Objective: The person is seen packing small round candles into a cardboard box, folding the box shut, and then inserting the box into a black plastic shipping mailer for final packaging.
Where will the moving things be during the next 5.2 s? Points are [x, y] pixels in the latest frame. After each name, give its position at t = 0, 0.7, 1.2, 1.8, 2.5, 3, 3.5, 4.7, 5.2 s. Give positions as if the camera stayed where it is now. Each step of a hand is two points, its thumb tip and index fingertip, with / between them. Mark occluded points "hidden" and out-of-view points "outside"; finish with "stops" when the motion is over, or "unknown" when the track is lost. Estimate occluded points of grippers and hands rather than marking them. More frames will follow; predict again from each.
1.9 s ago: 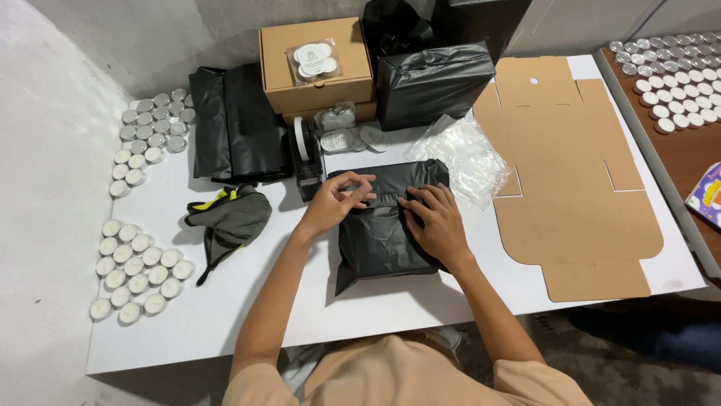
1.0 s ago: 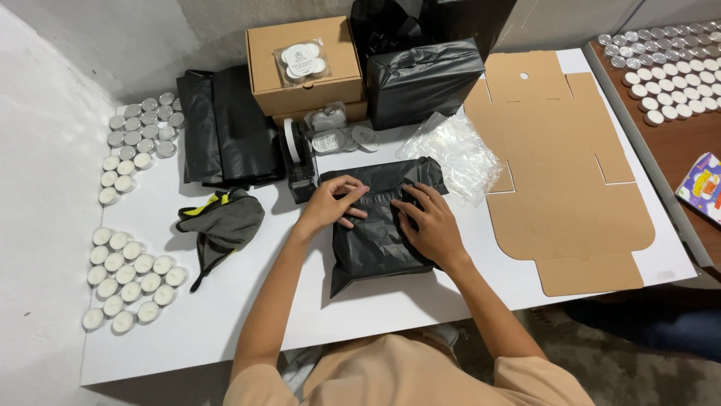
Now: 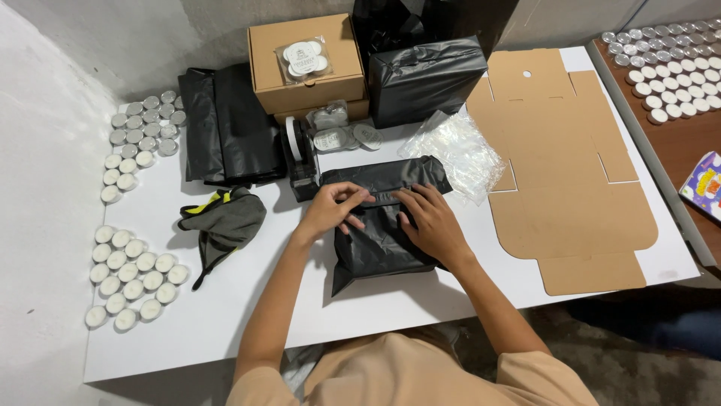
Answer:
box wrapped in black plastic mailer: [384, 220] [384, 218] [383, 219] [383, 220] [383, 218] [383, 219] [383, 217] [396, 201] [388, 214]
left hand: [370, 191]/[370, 197] [385, 198]/[383, 195] [379, 201]/[367, 172] [371, 199]/[366, 175] [367, 200]/[369, 194] [363, 206]/[367, 198] [362, 225]/[334, 217] [357, 193]/[334, 174] [342, 169]/[349, 146]
right hand: [399, 214]/[395, 193] [399, 216]/[395, 191] [403, 215]/[389, 195] [402, 216]/[389, 200] [403, 215]/[389, 198] [407, 221]/[388, 212] [405, 217]/[421, 206] [407, 232]/[422, 176] [384, 218]/[393, 186]

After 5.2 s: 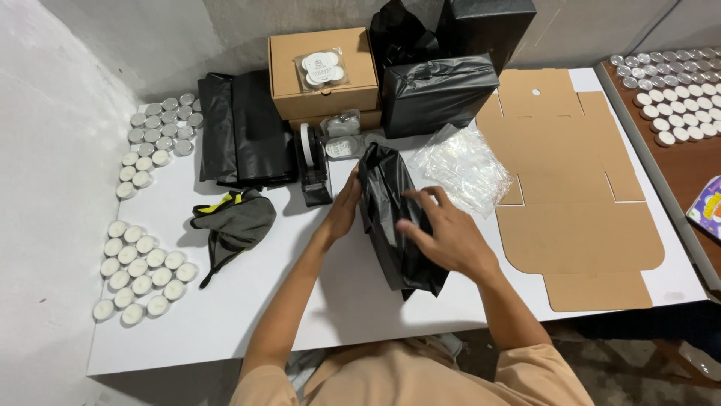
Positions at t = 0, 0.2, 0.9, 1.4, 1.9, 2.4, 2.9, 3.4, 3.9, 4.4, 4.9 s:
left hand: [356, 175]/[363, 154] [361, 169]/[372, 146] [372, 144]/[378, 139] [382, 140]/[392, 132] [382, 164]/[377, 168] [389, 176]/[380, 180] [398, 181]/[392, 169] [387, 142]/[391, 138] [384, 138]/[390, 126] [391, 135]/[387, 140] [392, 134]/[388, 134]
right hand: [397, 224]/[405, 194] [394, 161]/[393, 132] [379, 156]/[383, 141] [376, 156]/[376, 147] [379, 151]/[377, 144] [383, 151]/[381, 140] [393, 145]/[385, 134] [386, 157]/[393, 136] [388, 158]/[396, 143] [388, 172]/[384, 145] [390, 179]/[383, 151]

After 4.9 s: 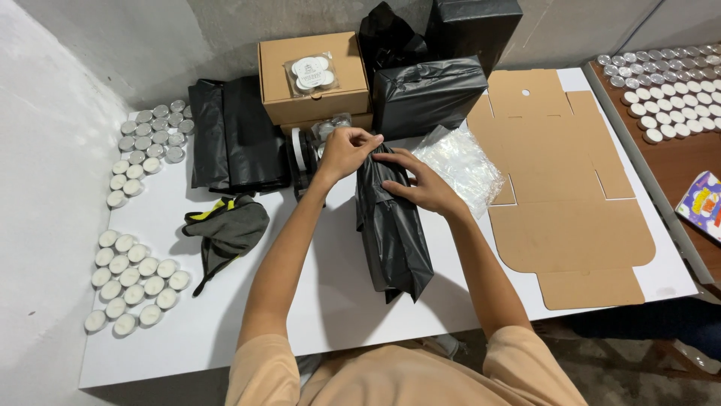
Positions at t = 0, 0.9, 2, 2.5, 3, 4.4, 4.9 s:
left hand: [383, 138]/[379, 139] [379, 167]/[385, 167] [292, 178]/[282, 180] [304, 177]/[301, 187] [311, 187]/[308, 192] [311, 211]/[310, 191] [320, 208]/[304, 177]
right hand: [382, 184]/[375, 155] [382, 185]/[382, 154] [383, 207]/[383, 182] [382, 208]/[380, 180] [383, 207]/[382, 179] [384, 207]/[383, 178] [384, 208]/[398, 158]

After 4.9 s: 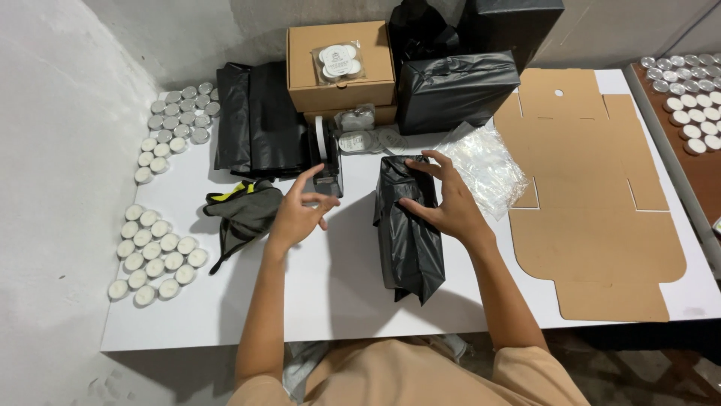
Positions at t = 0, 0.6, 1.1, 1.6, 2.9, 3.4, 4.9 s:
strip of clear tape: [331, 185] [406, 172] [408, 168] stops
left hand: [337, 197]/[322, 165] [400, 183]/[387, 130] [403, 180]/[410, 146] [399, 177]/[405, 167] [394, 177]/[395, 167] [394, 180]/[413, 167] [389, 184]/[399, 161]
right hand: [401, 202]/[419, 152] [413, 168]/[413, 155] [412, 168]/[412, 168] [414, 167]/[415, 170] [422, 172]/[411, 147] [421, 174]/[414, 142] [417, 199]/[417, 170]

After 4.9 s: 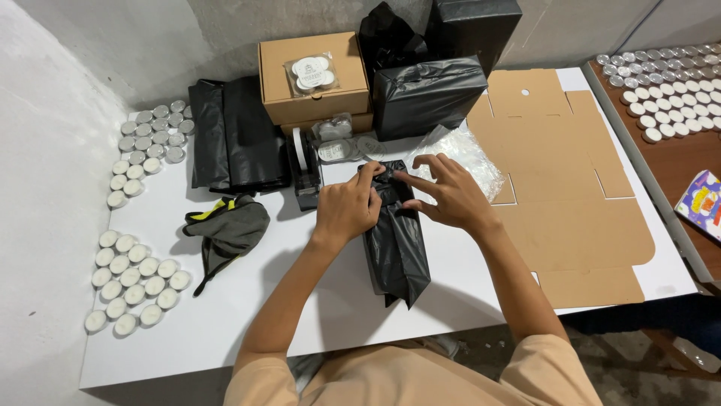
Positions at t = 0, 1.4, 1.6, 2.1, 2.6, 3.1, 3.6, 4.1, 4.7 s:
box wrapped in black plastic mailer: [394, 232] [409, 232] [407, 233] [413, 239] [390, 235] stops
left hand: [370, 191]/[379, 168] [365, 224]/[348, 207] [358, 237]/[347, 206] [373, 228]/[361, 198] [366, 182]/[360, 171] [369, 158]/[370, 155] [367, 155]/[370, 149] [359, 151]/[367, 150] [370, 183]/[353, 157]
right hand: [399, 204]/[396, 176] [424, 216]/[430, 184] [418, 219]/[446, 191] [431, 217]/[440, 195] [414, 206]/[411, 184] [387, 234]/[370, 201] [392, 232]/[366, 188] [374, 219]/[359, 186] [375, 170]/[367, 160]

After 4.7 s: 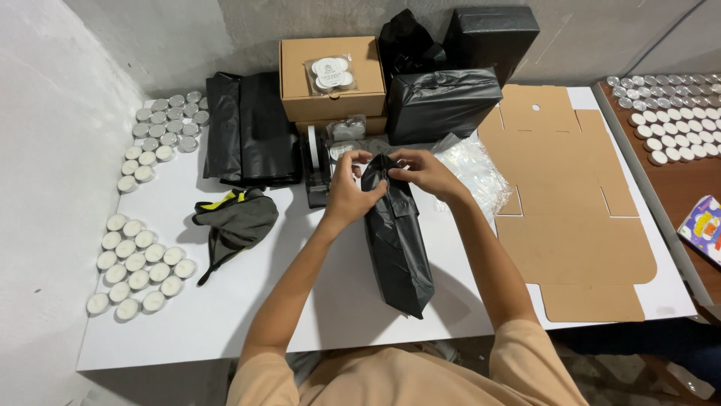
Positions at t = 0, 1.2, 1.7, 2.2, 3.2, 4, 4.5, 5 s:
box wrapped in black plastic mailer: [397, 236] [399, 246] [401, 222] [402, 217] [401, 217] [403, 217] [403, 219] [401, 222]
strip of clear tape: hidden hidden hidden [317, 175] [320, 195] [320, 203] [377, 150] [388, 144]
left hand: [383, 184]/[368, 157] [316, 173]/[314, 171] [315, 179]/[311, 183] [316, 173]/[318, 175] [326, 198]/[305, 197] [320, 219]/[314, 192] [378, 166]/[372, 134] [388, 157]/[384, 130]
right hand: [389, 172]/[382, 161] [374, 266]/[391, 183] [376, 233]/[402, 161] [377, 226]/[403, 156] [377, 226]/[403, 156] [378, 227]/[403, 158] [377, 222]/[408, 157] [374, 200]/[400, 144]

